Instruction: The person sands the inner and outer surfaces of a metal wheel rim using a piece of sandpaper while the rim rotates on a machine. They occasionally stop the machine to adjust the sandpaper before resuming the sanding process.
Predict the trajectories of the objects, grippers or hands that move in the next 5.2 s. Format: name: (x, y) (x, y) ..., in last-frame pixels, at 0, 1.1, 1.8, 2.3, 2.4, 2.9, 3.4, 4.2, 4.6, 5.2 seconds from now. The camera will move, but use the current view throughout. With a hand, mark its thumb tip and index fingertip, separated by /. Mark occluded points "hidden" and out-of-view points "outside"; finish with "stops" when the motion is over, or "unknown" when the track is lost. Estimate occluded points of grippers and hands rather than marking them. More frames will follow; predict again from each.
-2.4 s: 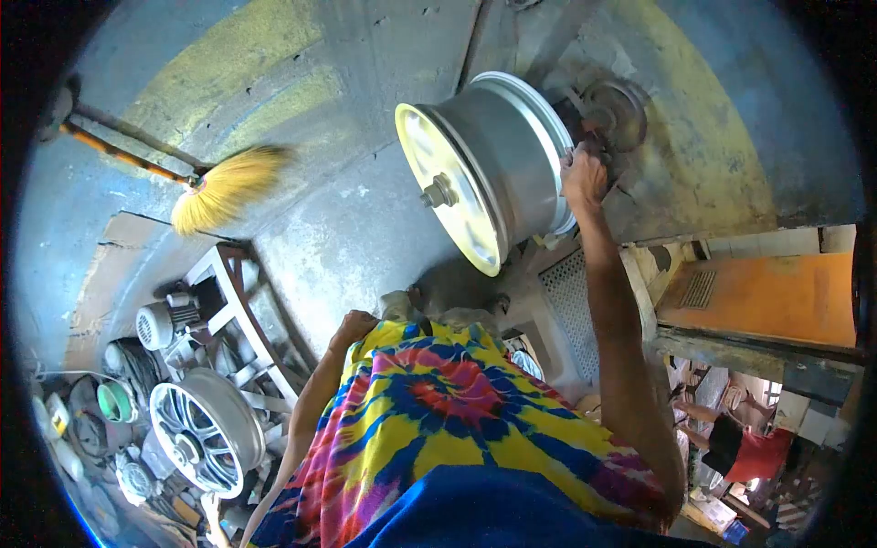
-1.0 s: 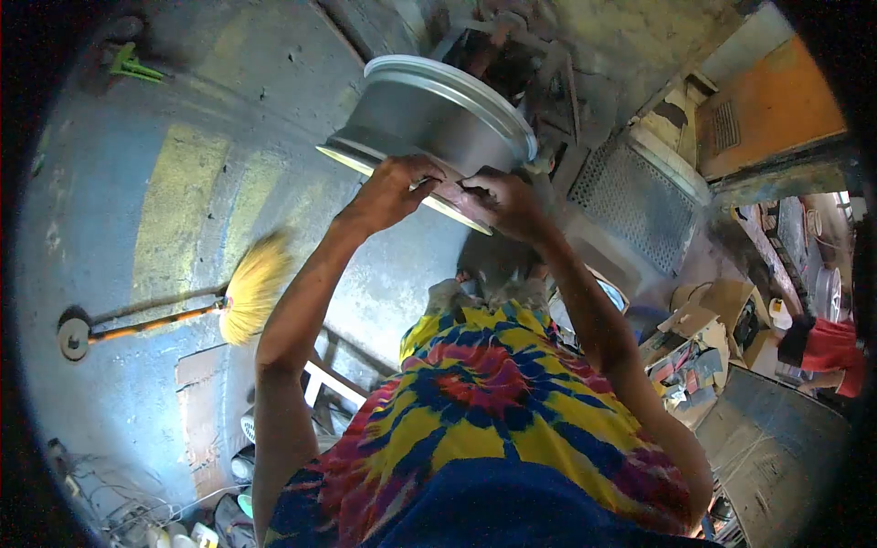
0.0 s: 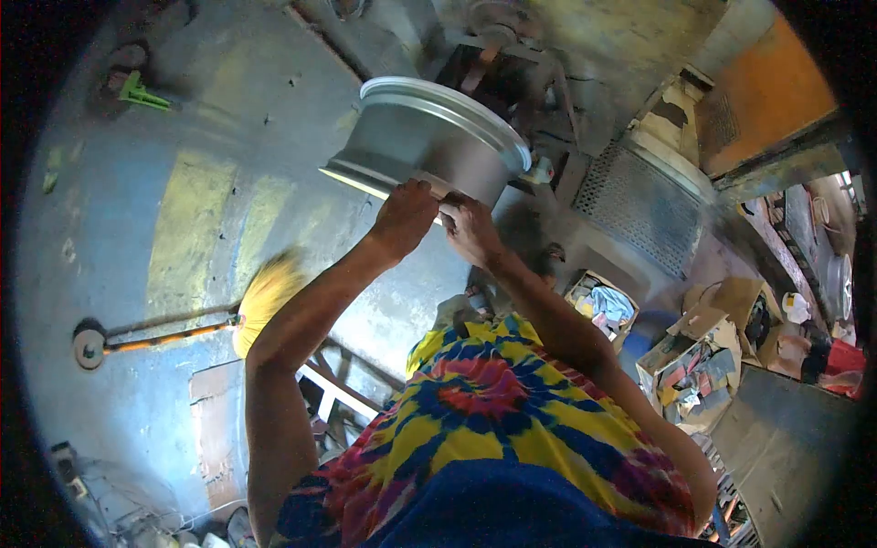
reddish sandpaper piece: (445, 207) (404, 194) (433, 203) (444, 209) (447, 210) (452, 215) (443, 210) (426, 199) (415, 198) (405, 191)
left hand: (422, 213)/(423, 209) (386, 215)/(400, 196) (409, 201)/(414, 198) (419, 205)/(425, 200) (423, 204)/(429, 201) (430, 215)/(438, 208) (422, 214)/(433, 200) (406, 214)/(424, 194) (403, 218)/(413, 190) (397, 224)/(406, 189)
right hand: (445, 218)/(438, 210) (419, 212)/(410, 201) (438, 197)/(429, 194) (447, 207)/(441, 199) (449, 210)/(443, 204) (459, 213)/(451, 209) (451, 215)/(443, 208) (436, 216)/(422, 201) (427, 214)/(416, 199) (420, 211)/(410, 198)

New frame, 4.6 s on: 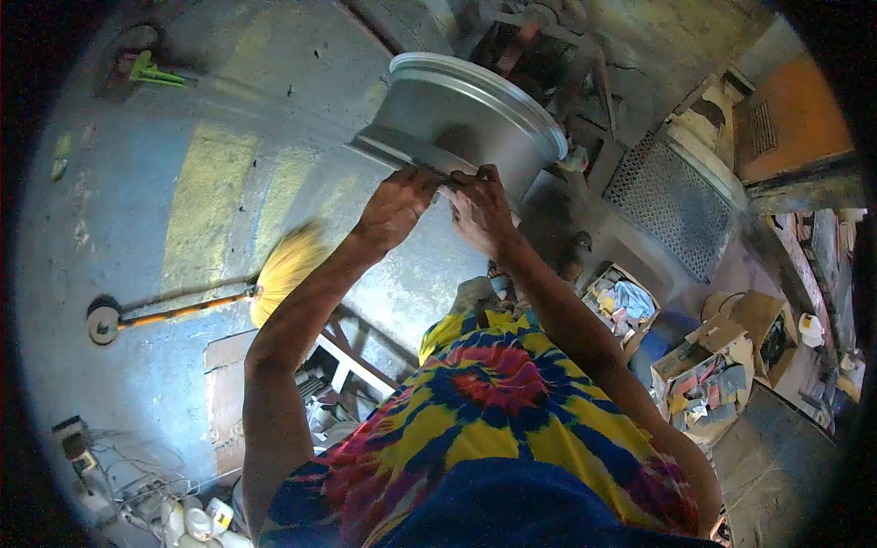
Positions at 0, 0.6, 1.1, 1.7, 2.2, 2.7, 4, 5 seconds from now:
reddish sandpaper piece: (444, 185) (434, 176) (432, 177) (431, 175) (467, 195) (531, 277) (433, 195) (410, 200)
left hand: (430, 205)/(443, 176) (423, 212)/(435, 175) (410, 206)/(422, 177) (411, 206)/(424, 179) (445, 200)/(459, 185) (511, 288)/(516, 279) (432, 225)/(430, 195) (416, 207)/(413, 207)
right hand: (455, 201)/(445, 186) (449, 198)/(439, 183) (448, 200)/(434, 178) (448, 200)/(436, 179) (475, 205)/(468, 190) (539, 290)/(530, 275) (451, 200)/(440, 191) (434, 186)/(410, 181)

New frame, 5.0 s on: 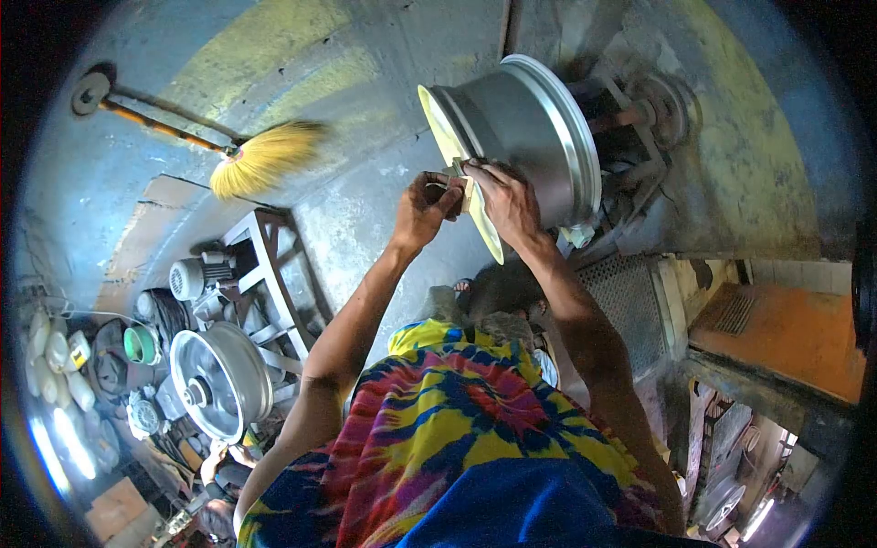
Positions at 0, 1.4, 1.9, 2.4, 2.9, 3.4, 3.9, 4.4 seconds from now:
reddish sandpaper piece: (456, 178) (454, 176) (470, 237) (462, 293) (499, 289) (495, 289) (492, 281) (492, 278)
left hand: (457, 188)/(452, 185) (452, 186)/(450, 181) (457, 243)/(456, 238) (450, 293)/(450, 285) (483, 289)/(484, 279) (483, 286)/(479, 279) (484, 278)/(481, 276) (472, 270)/(480, 265)
right hand: (485, 183)/(470, 164) (484, 181)/(470, 166) (493, 245)/(489, 237) (523, 287)/(525, 285) (511, 290)/(511, 287) (510, 287)/(507, 284) (502, 283)/(503, 281) (514, 276)/(514, 271)

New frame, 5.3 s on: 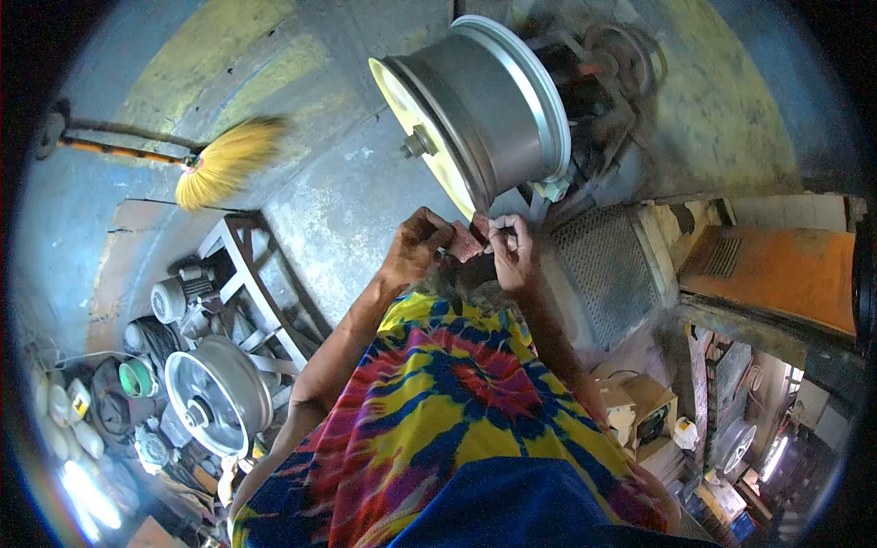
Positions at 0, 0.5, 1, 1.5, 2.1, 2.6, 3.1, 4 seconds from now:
reddish sandpaper piece: (469, 240) (466, 242) (468, 225) (472, 146) (469, 161) (471, 138) (488, 134) (517, 124)
left hand: (450, 231)/(447, 232) (454, 232)/(454, 232) (455, 217)/(460, 213) (464, 136)/(469, 134) (455, 149)/(467, 151) (463, 130)/(480, 115) (472, 122)/(484, 119) (501, 128)/(502, 125)
right hand: (494, 227)/(495, 224) (490, 233)/(485, 234) (480, 224)/(484, 211) (473, 151)/(480, 148) (469, 163)/(468, 157) (478, 150)/(478, 141) (487, 146)/(484, 141) (516, 140)/(539, 126)

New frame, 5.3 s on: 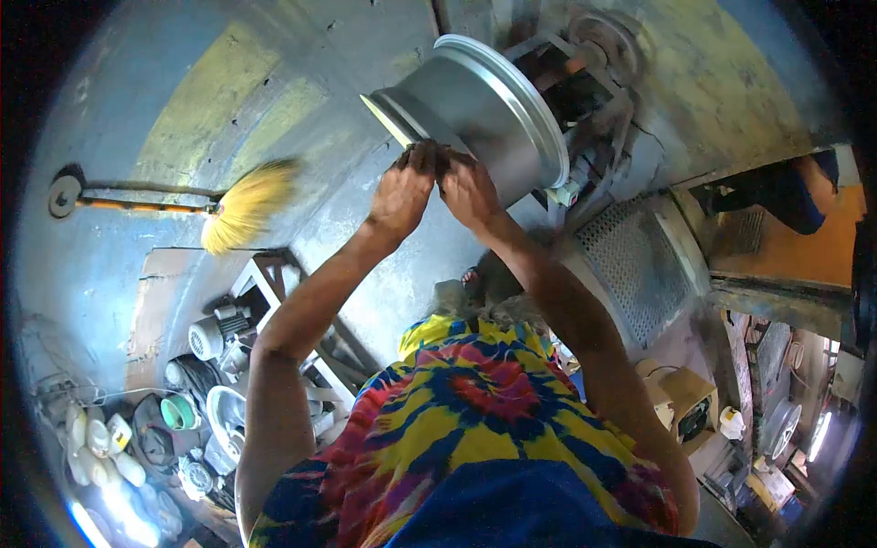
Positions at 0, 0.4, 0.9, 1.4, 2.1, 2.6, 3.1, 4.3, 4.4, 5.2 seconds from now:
reddish sandpaper piece: (436, 151) (430, 148) (424, 150) (423, 151) (471, 183) (448, 168) (432, 154) (424, 154) (425, 153) (460, 172)
left hand: (421, 178)/(434, 155) (415, 173)/(426, 145) (409, 174)/(420, 152) (410, 173)/(420, 150) (454, 183)/(472, 170) (430, 180)/(444, 165) (413, 176)/(429, 150) (407, 176)/(420, 149) (406, 177)/(418, 149) (451, 165)/(462, 158)
right hand: (443, 175)/(435, 160) (436, 172)/(434, 167) (434, 172)/(435, 171) (434, 173)/(432, 166) (466, 190)/(471, 192) (450, 182)/(448, 175) (438, 175)/(436, 168) (435, 176)/(430, 163) (436, 176)/(430, 164) (457, 167)/(462, 166)

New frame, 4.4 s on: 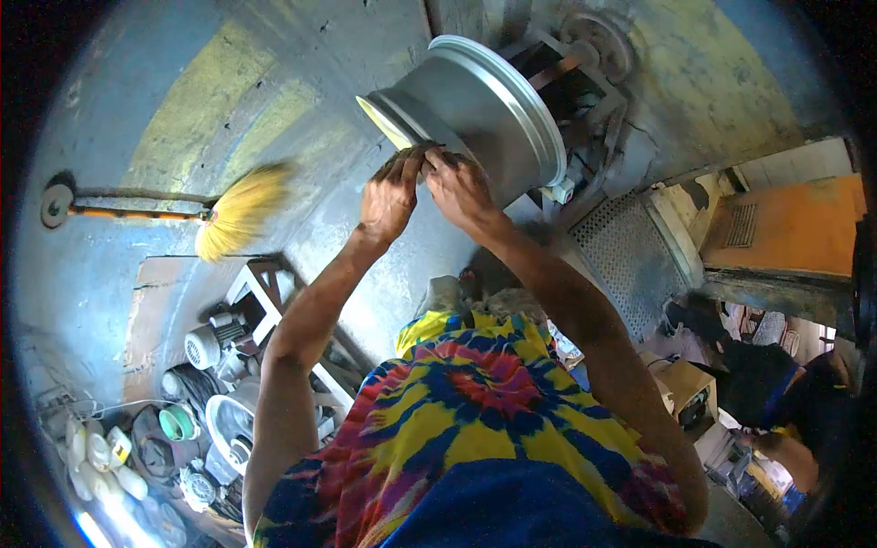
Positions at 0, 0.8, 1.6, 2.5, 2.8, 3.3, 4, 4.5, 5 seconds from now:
reddish sandpaper piece: (425, 153) (460, 172) (473, 191) (546, 116) (542, 103) (539, 101) (538, 96) (552, 119) (541, 105)
left hand: (407, 178)/(419, 150) (451, 165)/(461, 158) (449, 177)/(469, 174) (528, 127)/(541, 116) (525, 114)/(537, 102) (526, 113)/(536, 101) (518, 109)/(535, 97) (537, 122)/(549, 113) (526, 116)/(541, 105)
right hand: (437, 177)/(430, 164) (457, 167)/(461, 166) (469, 187)/(471, 186) (547, 136)/(549, 126) (543, 120)/(543, 114) (545, 120)/(542, 115) (539, 116)/(535, 110) (542, 129)/(542, 122) (543, 125)/(547, 121)

